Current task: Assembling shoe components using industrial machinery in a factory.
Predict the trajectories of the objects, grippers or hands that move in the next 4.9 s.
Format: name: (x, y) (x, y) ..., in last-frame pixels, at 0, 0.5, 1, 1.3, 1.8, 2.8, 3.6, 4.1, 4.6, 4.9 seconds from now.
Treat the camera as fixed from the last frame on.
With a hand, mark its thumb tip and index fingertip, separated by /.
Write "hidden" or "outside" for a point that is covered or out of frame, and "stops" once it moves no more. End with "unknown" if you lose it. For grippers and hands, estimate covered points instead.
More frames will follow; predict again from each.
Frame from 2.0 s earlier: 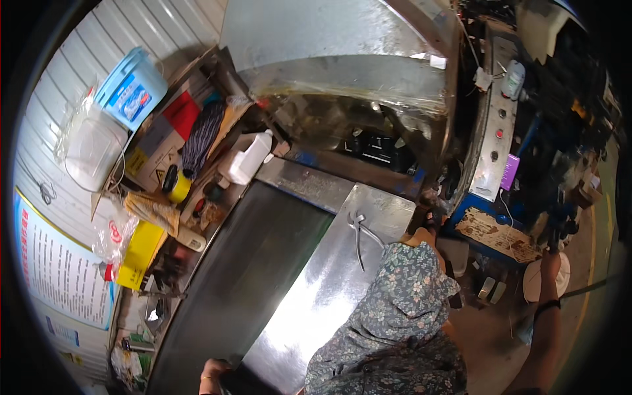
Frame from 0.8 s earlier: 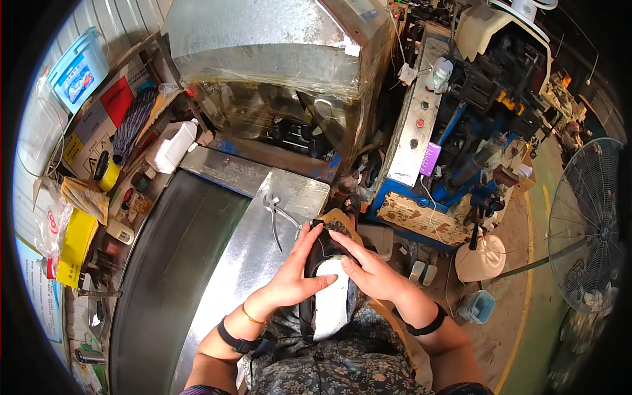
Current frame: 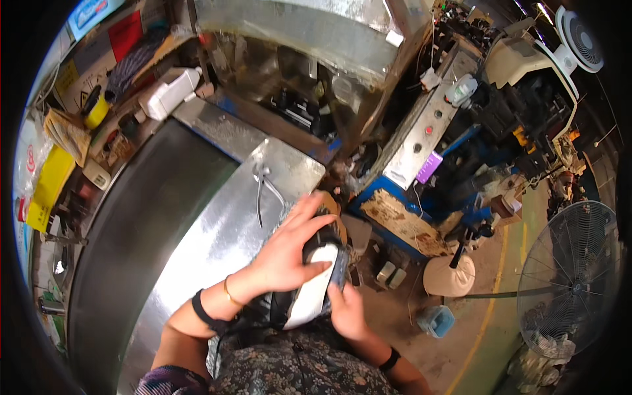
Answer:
black shoe on last with white insole: (312, 281) (320, 296) (318, 284) (285, 273) (291, 280) (301, 290) (226, 281) (211, 107) (246, 98) (250, 101)
left hand: (324, 261)/(328, 216) (319, 272)/(309, 238) (291, 247)/(301, 223) (278, 261)/(262, 234) (266, 260)/(273, 234) (311, 265)/(309, 227) (208, 240)/(216, 229) (210, 106)/(195, 79) (236, 116)/(232, 94) (229, 205)/(225, 181)
right hand: (333, 279)/(331, 265) (333, 275)/(330, 273) (331, 283)/(333, 258) (298, 278)/(318, 252) (303, 287)/(327, 258) (321, 246)/(313, 229) (231, 312)/(218, 296) (275, 248)/(273, 240) (267, 257)/(266, 242) (335, 250)/(332, 242)

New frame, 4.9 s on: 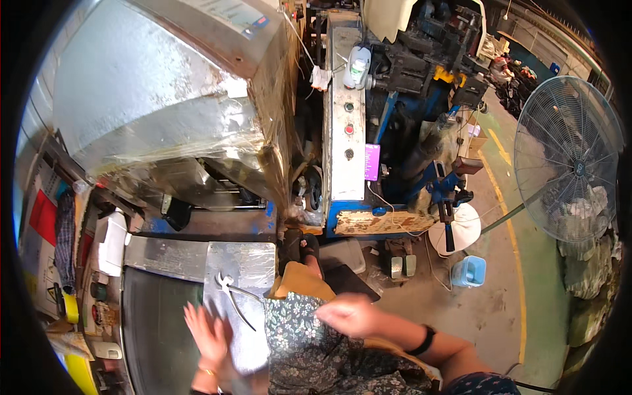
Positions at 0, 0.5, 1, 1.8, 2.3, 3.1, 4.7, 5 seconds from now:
left hand: (218, 322)/(200, 305) (235, 362)/(223, 349) (236, 362)/(224, 349) (238, 362)/(226, 350) (239, 362)/(228, 350) (242, 359)/(230, 349) (228, 367)/(216, 355) outside
right hand: (327, 319)/(320, 313) (427, 229)/(436, 229) (426, 223)/(432, 228) (432, 222)/(437, 226) (433, 220)/(438, 223) (440, 207)/(440, 217) (429, 220)/(434, 221) (439, 211)/(439, 211)

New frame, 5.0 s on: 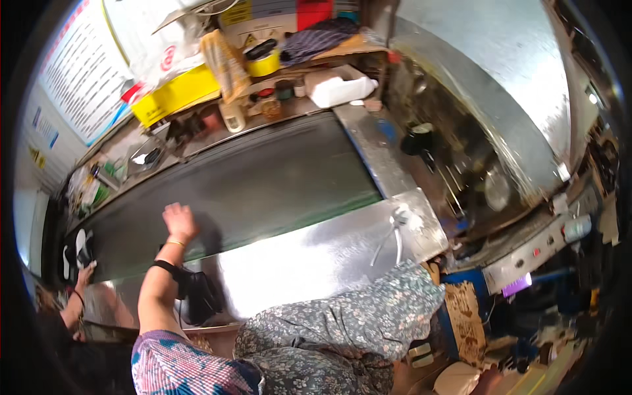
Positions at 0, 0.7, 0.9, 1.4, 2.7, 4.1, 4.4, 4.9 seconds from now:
black shoe on last with white insole: (200, 296) (200, 296) (249, 308) outside (423, 333) (409, 340) (404, 349) (397, 352)
left hand: (199, 223)/(192, 211) (236, 238)/(248, 211) (236, 291)/(245, 253) (252, 283)/(259, 240) (403, 340)/(429, 284) (410, 323)/(423, 295) (402, 315)/(420, 292) (369, 327)/(373, 294)
right hand: (494, 363)/(493, 363) (483, 362)/(495, 362) (485, 365)/(494, 366) (444, 336)/(445, 329) (417, 327)/(430, 299) (408, 331)/(426, 321) (394, 351)/(415, 330) (380, 338)/(413, 323)

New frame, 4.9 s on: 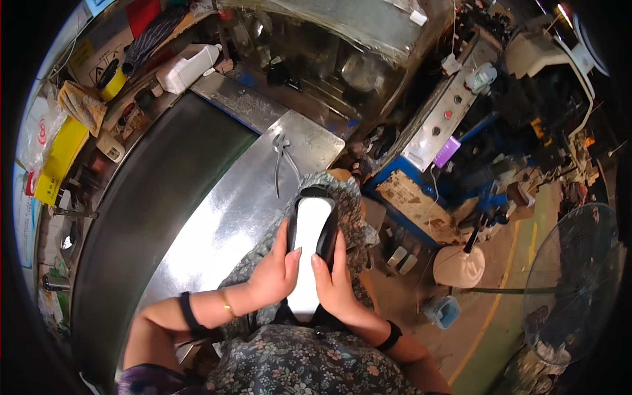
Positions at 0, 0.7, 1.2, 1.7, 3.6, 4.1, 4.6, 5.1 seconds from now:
black shoe on last with white insole: (310, 252) (309, 258) (307, 257) (306, 253) (296, 79) stops
left hand: (300, 252)/(286, 219) (324, 209)/(331, 197) (325, 203)/(333, 195) (325, 201)/(332, 189) (199, 273)/(189, 228) unknown
right hand: (317, 256)/(342, 225) (343, 199)/(327, 186) (334, 206)/(321, 191) (329, 220)/(332, 188) (308, 239)/(303, 231) (303, 238)/(297, 232) (303, 240)/(297, 236) (305, 240)/(300, 237)

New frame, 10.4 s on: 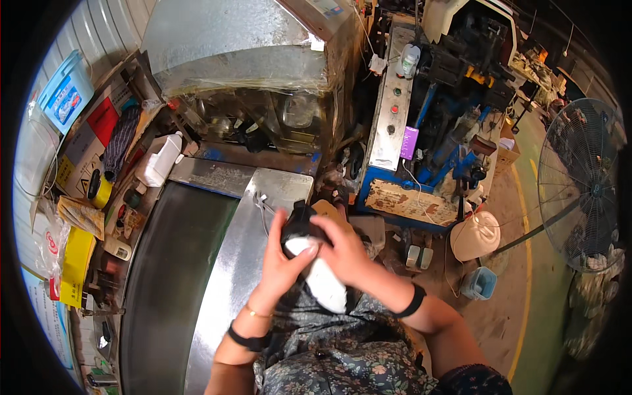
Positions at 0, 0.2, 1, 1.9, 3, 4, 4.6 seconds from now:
black shoe on last with white insole: (314, 262) (328, 239) (337, 197) (305, 260) (276, 248) (321, 218) (355, 234)
left hand: (314, 252)/(281, 211) (309, 253)/(298, 217) (341, 260)/(316, 213) (334, 255)/(320, 224) (311, 276)/(291, 248) (326, 236)/(329, 221) (323, 241)/(322, 224)
right hand: (317, 237)/(320, 215) (332, 247)/(326, 218) (328, 249)/(322, 220) (364, 248)/(346, 258) (331, 272)/(335, 250) (330, 227)/(321, 226) (330, 246)/(321, 223)

